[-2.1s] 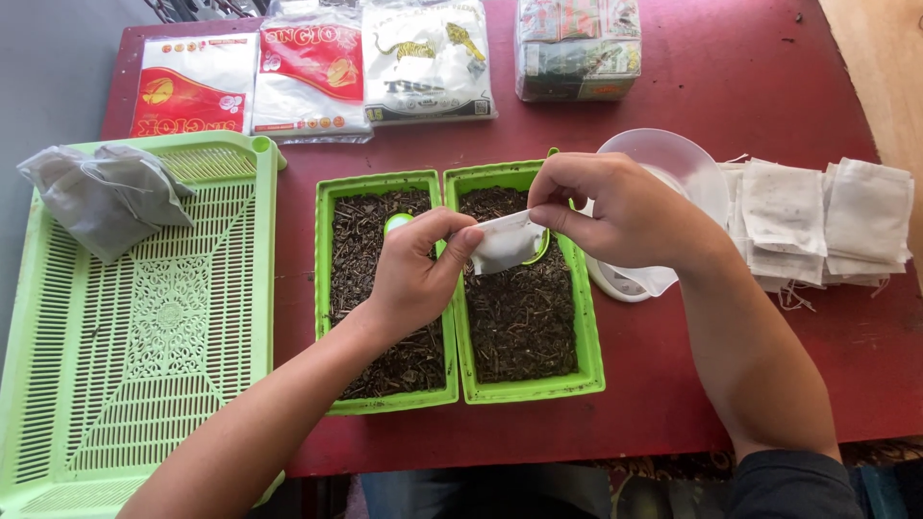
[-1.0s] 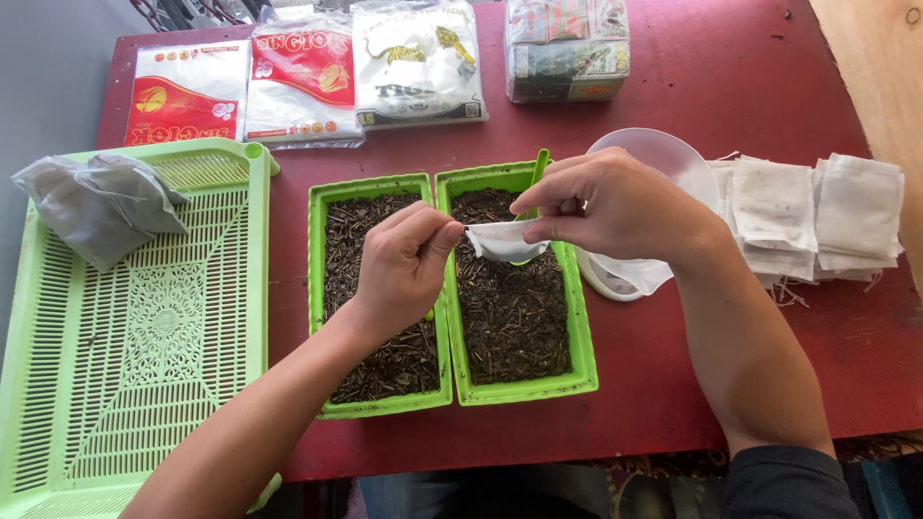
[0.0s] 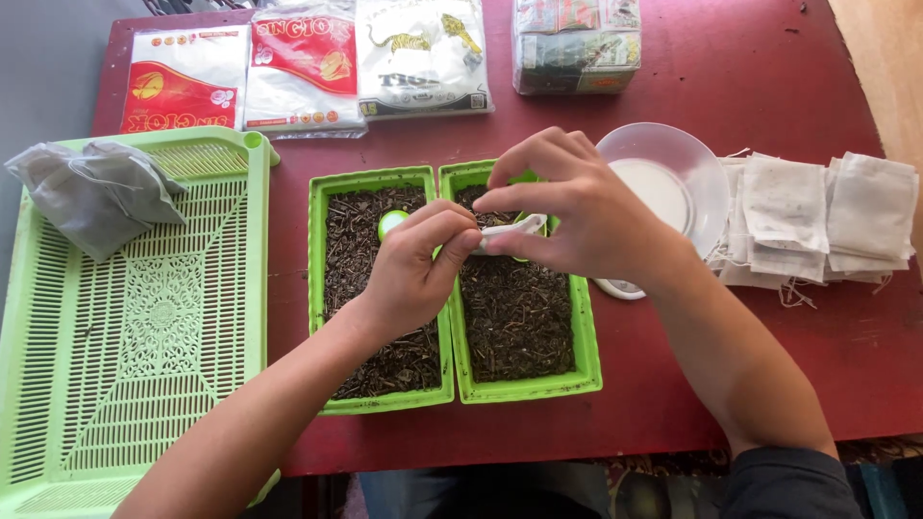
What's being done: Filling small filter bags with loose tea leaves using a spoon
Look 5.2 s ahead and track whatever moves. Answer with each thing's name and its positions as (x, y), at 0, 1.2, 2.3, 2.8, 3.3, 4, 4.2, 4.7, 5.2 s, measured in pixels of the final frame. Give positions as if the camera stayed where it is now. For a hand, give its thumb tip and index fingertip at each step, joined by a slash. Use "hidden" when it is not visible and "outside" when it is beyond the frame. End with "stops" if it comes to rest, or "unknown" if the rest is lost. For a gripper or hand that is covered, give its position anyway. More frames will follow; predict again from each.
white filter bag filled with tea: (508, 234) (517, 249) (535, 224) (653, 186) (638, 202) (632, 199) (630, 196) (643, 188) (630, 189)
left hand: (476, 233)/(475, 242) (468, 222)/(476, 216) (518, 208)/(515, 209) (640, 175)/(637, 170) (623, 178)/(613, 174) (615, 178)/(613, 163) (611, 179)/(613, 154) (645, 196)/(635, 197) (550, 229)/(554, 229)
right hand: (485, 247)/(479, 210) (500, 217)/(501, 208) (540, 204)/(541, 195) (679, 166)/(675, 151) (670, 173)/(669, 162) (670, 170)/(669, 159) (669, 176)/(672, 159) (664, 179)/(668, 176) (636, 191)/(626, 196)

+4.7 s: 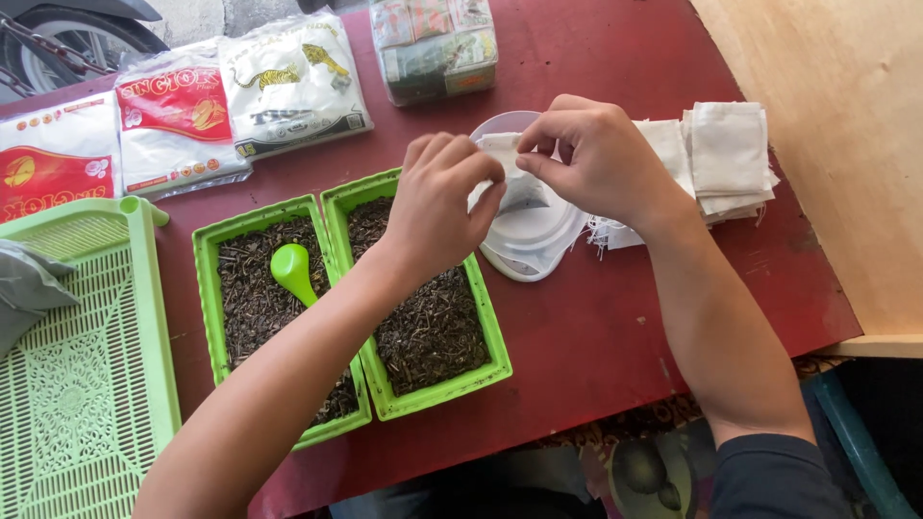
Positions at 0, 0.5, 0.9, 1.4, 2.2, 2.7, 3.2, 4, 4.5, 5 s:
white filter bag filled with tea: (512, 173) (492, 177) (509, 177) (509, 177) (509, 177) (509, 177) (506, 177) (503, 184) (508, 183) (475, 223)
left hand: (504, 181)/(494, 184) (425, 231)/(429, 231) (431, 258)/(432, 256) (417, 265)/(424, 255) (407, 278)/(413, 274) (415, 269)/(421, 265) (482, 177)/(477, 138) (479, 143)/(475, 141) (502, 158)/(493, 155) (440, 181)/(439, 201)
right hand: (520, 161)/(521, 158) (485, 179)/(476, 186) (431, 269)/(436, 270) (419, 274)/(423, 276) (408, 291)/(408, 289) (408, 281)/(402, 277) (518, 145)/(520, 136) (510, 157)/(513, 144) (514, 157)/(524, 153) (450, 187)/(450, 188)

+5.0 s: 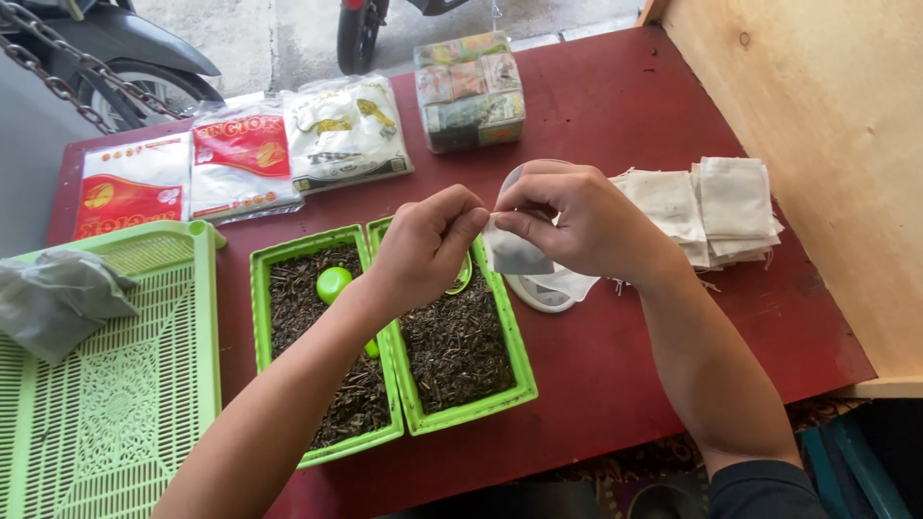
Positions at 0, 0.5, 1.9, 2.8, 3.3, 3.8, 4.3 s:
white filter bag filled with tea: (513, 248) (443, 289) (125, 277) (137, 277) (140, 275) stops
left hand: (484, 211)/(481, 228) (412, 274)/(416, 263) (95, 278)/(111, 279) (111, 271)/(112, 273) (136, 281)/(127, 274) (145, 281)/(136, 266) (131, 277)/(118, 254)
right hand: (495, 215)/(495, 216) (428, 263)/(426, 266) (131, 256)/(135, 253) (135, 258)/(139, 251) (128, 252)/(127, 243) (142, 258)/(133, 242) (147, 250)/(136, 231)

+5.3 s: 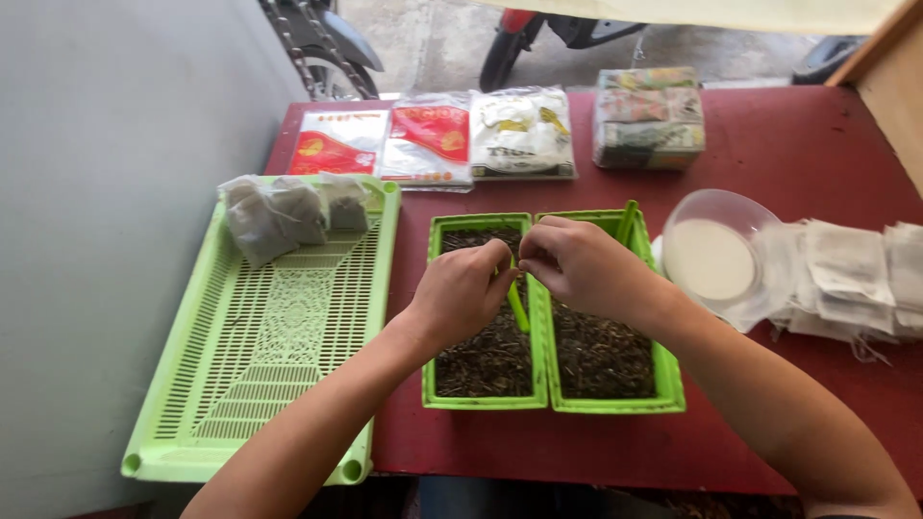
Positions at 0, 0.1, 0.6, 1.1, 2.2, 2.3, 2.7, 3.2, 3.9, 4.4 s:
empty white filter bag: (848, 261) (848, 261) (848, 261) (840, 248) (828, 195) (765, 194) (608, 225) (582, 247) (587, 259) (584, 264)
left hand: (513, 271)/(499, 273) (534, 272)/(510, 277) (759, 320)/(758, 311) (805, 302)/(809, 275) (811, 222)/(819, 227) (757, 224)/(759, 227) (593, 252)/(586, 264) (565, 288)/(571, 255) (558, 270)/(550, 274) (587, 289)/(580, 250)
right hand: (525, 264)/(531, 260) (556, 269)/(565, 265) (795, 271)/(788, 255) (850, 298)/(849, 257) (842, 225)/(852, 230) (773, 228)/(800, 213) (626, 213)/(648, 168) (600, 230)/(610, 222) (611, 274)/(573, 253) (601, 261)/(597, 255)

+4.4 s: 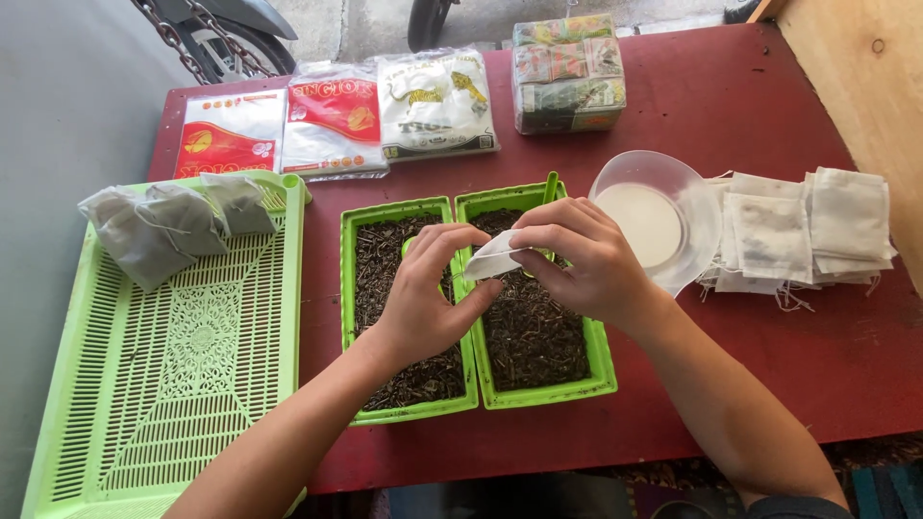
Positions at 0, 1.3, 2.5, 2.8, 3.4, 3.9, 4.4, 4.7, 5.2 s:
empty white filter bag: (495, 255) (488, 296) (482, 274) (489, 286) (489, 281) (497, 283) (498, 280) (491, 293) (495, 301)
green plastic spoon: (549, 192) (549, 192) (549, 192) (549, 192) (549, 192) (549, 192) (549, 192) (549, 192) (535, 228)
left hand: (501, 282)/(490, 240) (489, 275)/(482, 279) (487, 279)/(480, 247) (493, 284)/(478, 273) (474, 265)/(484, 262) (476, 267)/(489, 264) (467, 261)/(481, 261) (470, 262)/(484, 265) (480, 270)/(494, 273)
right hand: (513, 249)/(507, 244) (507, 277)/(513, 287) (510, 276)/(517, 279) (506, 277)/(520, 282) (511, 269)/(496, 253) (515, 264)/(506, 235) (512, 266)/(505, 232) (527, 268)/(508, 240) (543, 203)/(550, 170)

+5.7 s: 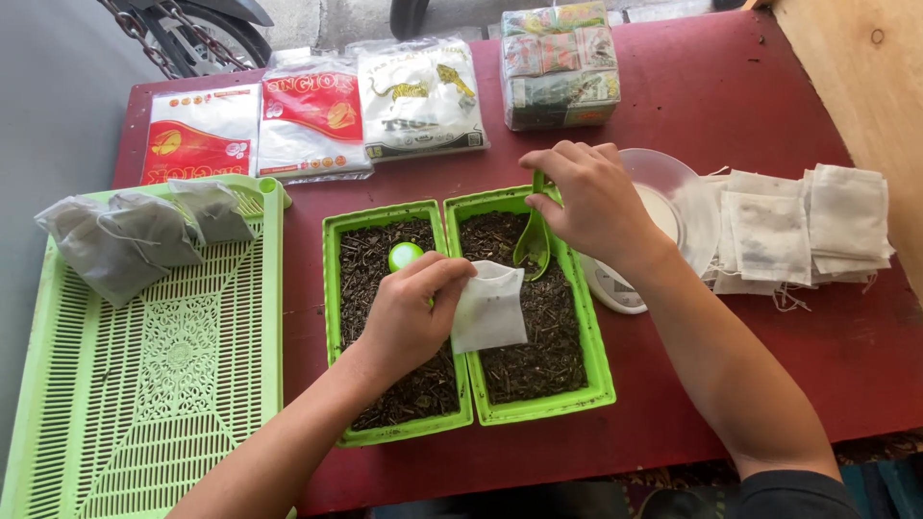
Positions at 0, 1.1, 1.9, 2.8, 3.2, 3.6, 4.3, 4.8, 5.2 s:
green plastic spoon: (535, 231) (524, 228) (539, 243) (534, 243) (534, 243) (536, 241) (548, 233) (556, 221) (557, 209)
right hand: (531, 204)/(527, 168) (534, 239)/(527, 238) (539, 234)/(537, 232) (530, 226)/(536, 229) (525, 221)/(538, 234) (528, 219)/(538, 232) (544, 204)/(544, 219) (561, 176)/(559, 195) (574, 163)/(569, 179)

